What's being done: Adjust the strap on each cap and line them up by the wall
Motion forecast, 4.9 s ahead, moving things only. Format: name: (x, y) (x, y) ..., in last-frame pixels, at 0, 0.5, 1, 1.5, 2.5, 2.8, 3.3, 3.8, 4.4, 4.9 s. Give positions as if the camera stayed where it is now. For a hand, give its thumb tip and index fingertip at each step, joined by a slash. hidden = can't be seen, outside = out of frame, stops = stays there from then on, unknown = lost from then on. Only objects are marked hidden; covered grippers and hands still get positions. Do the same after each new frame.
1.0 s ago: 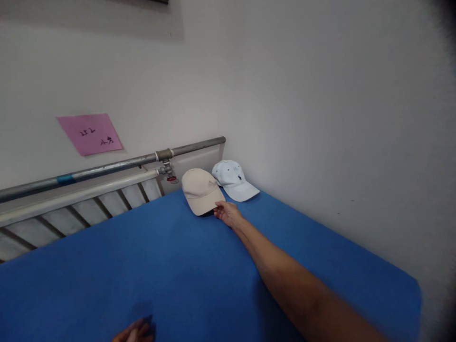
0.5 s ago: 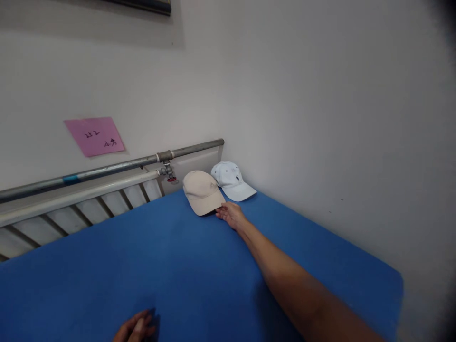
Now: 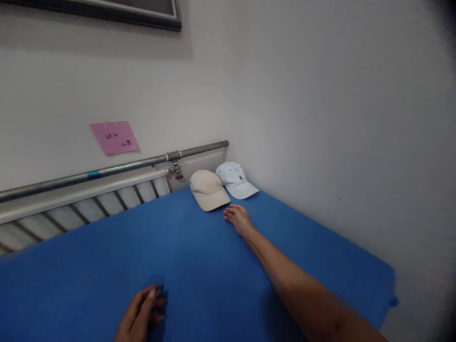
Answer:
gray baseball cap with white lettering: hidden outside outside (161, 263) (156, 321) (156, 316) (152, 304) (143, 320) (140, 325) (127, 326)
left hand: (156, 289)/(157, 287) outside outside (118, 309)/(126, 300) (147, 325)/(146, 321) outside (155, 322)/(155, 300) outside outside (135, 339)/(139, 336)
right hand: (228, 206)/(230, 204) (184, 256)/(181, 256) (182, 260)/(181, 258) (199, 252)/(197, 250) (196, 280)/(194, 281) (200, 292)/(197, 297) (207, 303)/(203, 305) (211, 326)/(190, 336) outside (154, 324)/(141, 331)

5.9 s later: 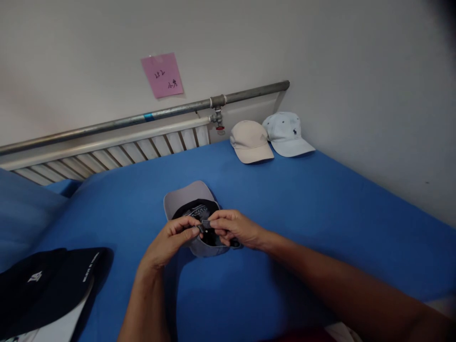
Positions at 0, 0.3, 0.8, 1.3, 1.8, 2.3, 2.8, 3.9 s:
left hand: (200, 228)/(202, 230) (204, 232)/(206, 234) (205, 235)/(204, 238) (206, 233)/(204, 235) (208, 233)/(206, 238) (211, 231)/(209, 237) (205, 240)/(205, 238) (208, 237)/(206, 233)
right hand: (210, 224)/(211, 228) (211, 231)/(213, 232) (211, 235)/(213, 238) (214, 234)/(210, 229) (217, 233)/(211, 228) (210, 240)/(207, 242) (217, 227)/(217, 223) (218, 222)/(219, 218)

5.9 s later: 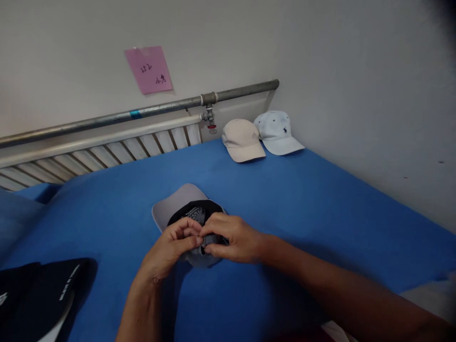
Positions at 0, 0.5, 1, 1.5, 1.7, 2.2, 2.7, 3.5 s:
left hand: (205, 238)/(201, 232) (201, 232)/(196, 230) (205, 233)/(198, 240) (198, 235)/(192, 239) (204, 241)/(200, 243) (201, 240)/(200, 238) (203, 243)/(193, 241) (212, 247)/(210, 247)
right hand: (208, 249)/(200, 241) (206, 241)/(200, 232) (209, 240)/(200, 233) (212, 239)/(201, 236) (212, 243)/(198, 239) (214, 234)/(207, 235) (209, 254)/(200, 241) (215, 248)/(199, 240)

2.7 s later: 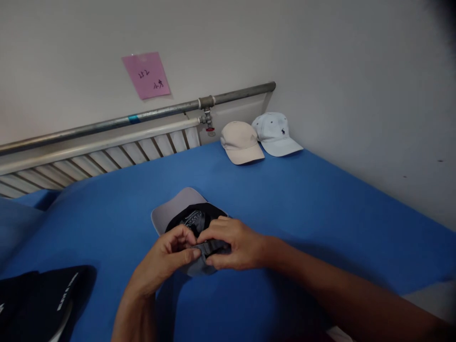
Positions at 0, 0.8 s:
left hand: (202, 249)/(192, 246) (212, 252)/(209, 252)

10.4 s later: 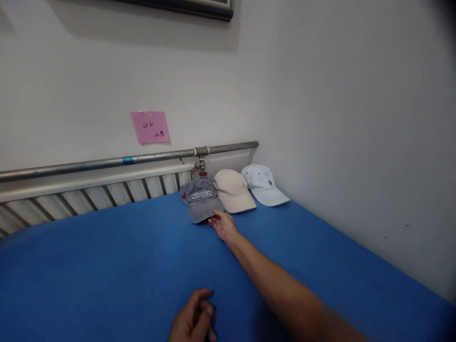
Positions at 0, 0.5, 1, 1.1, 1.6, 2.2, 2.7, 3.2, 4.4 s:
black baseball cap: hidden hidden hidden hidden hidden hidden (213, 330) outside outside
left hand: (212, 297)/(213, 293) (215, 300)/(214, 293) (125, 287)/(125, 282) (67, 316)/(67, 315) outside (116, 305)/(113, 309) (148, 285)/(148, 276) (131, 286)/(127, 267) (168, 338)/(167, 339)

